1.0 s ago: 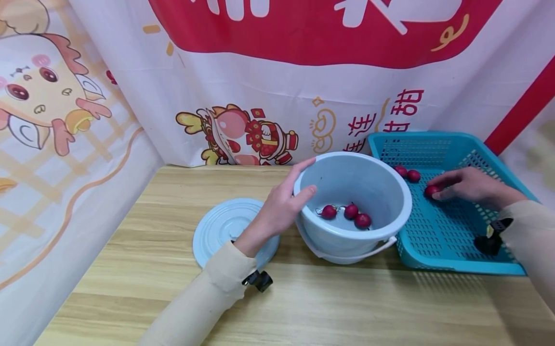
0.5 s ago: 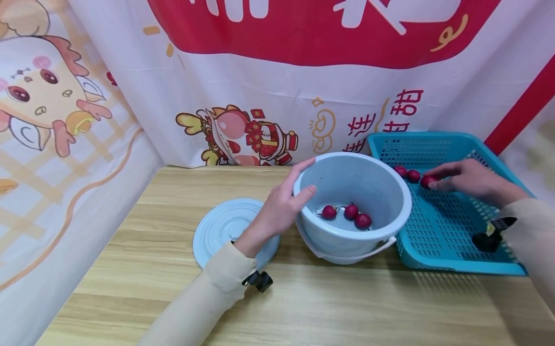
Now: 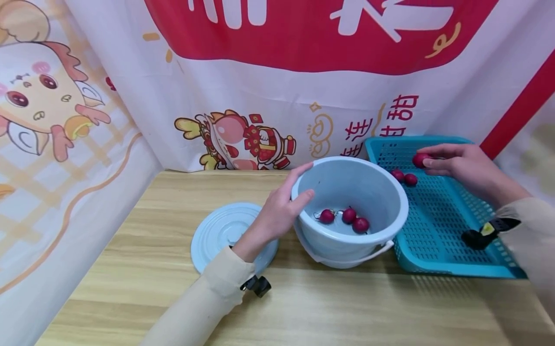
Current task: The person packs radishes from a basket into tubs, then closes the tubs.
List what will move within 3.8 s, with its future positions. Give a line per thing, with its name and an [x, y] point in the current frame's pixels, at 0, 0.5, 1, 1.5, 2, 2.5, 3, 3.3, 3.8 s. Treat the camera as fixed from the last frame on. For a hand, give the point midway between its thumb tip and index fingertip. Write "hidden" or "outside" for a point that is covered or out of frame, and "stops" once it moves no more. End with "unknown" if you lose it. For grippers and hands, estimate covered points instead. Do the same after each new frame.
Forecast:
red radish: [421, 160] [400, 144] [354, 163] [350, 171] [346, 179] [343, 181] hidden hidden hidden
right hand: [415, 156] [389, 138] [347, 158] [342, 172] [339, 180] [338, 182] [339, 183] [346, 175] [385, 158]

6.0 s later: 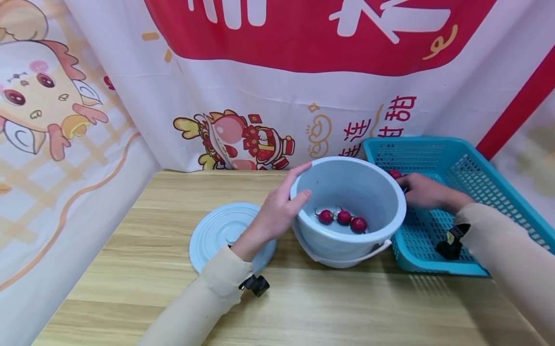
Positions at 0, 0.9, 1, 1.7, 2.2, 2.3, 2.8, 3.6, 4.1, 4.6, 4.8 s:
red radish: hidden [392, 167] [395, 162] [392, 154] [385, 154] [385, 153] [378, 151] [355, 157] [354, 155] [349, 163] [347, 166]
right hand: [383, 194] [385, 165] [390, 160] [386, 152] [380, 150] [379, 150] [372, 147] [351, 155] [349, 153] [343, 161] [342, 164]

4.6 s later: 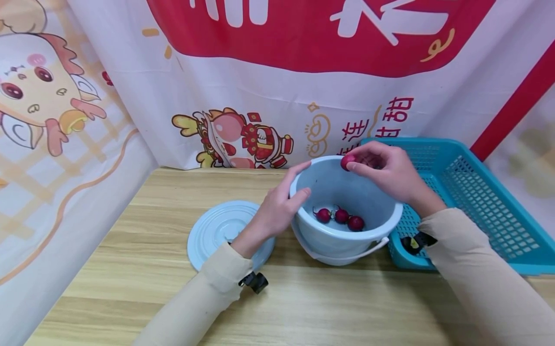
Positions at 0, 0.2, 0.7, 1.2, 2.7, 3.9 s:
red radish: [348, 162] [346, 165] [324, 198] hidden hidden hidden
right hand: [342, 161] [341, 163] [342, 164] [342, 164] [401, 162] [401, 178]

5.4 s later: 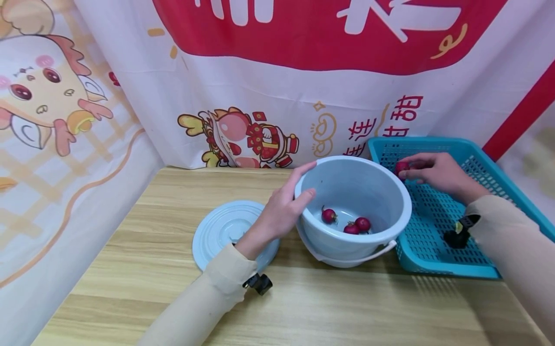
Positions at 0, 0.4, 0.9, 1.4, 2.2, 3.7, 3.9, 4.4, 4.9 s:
red radish: [402, 168] [406, 153] [399, 145] [370, 149] [350, 170] [350, 215] stops
right hand: [393, 167] [397, 151] [394, 142] [365, 148] [343, 171] [346, 174] [347, 175] [352, 167] [388, 150]

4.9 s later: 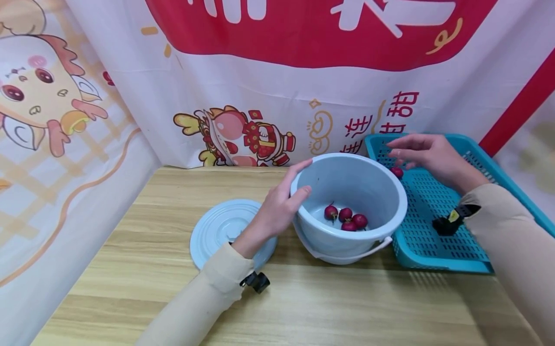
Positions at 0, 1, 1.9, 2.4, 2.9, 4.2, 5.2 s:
red radish: [396, 172] [396, 172] [402, 175] [402, 177] [403, 180] [404, 162] [406, 139]
right hand: [384, 147] [394, 169] [396, 173] [392, 180] [394, 182] [394, 164] [396, 138]

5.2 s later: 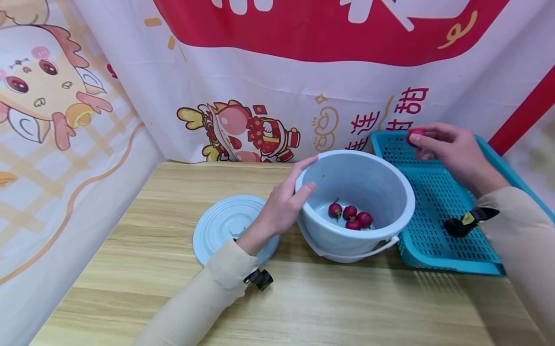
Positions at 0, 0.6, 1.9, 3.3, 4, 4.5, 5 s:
red radish: [416, 136] [385, 144] hidden hidden hidden hidden hidden
right hand: [404, 136] [373, 144] [348, 167] [393, 173] unknown

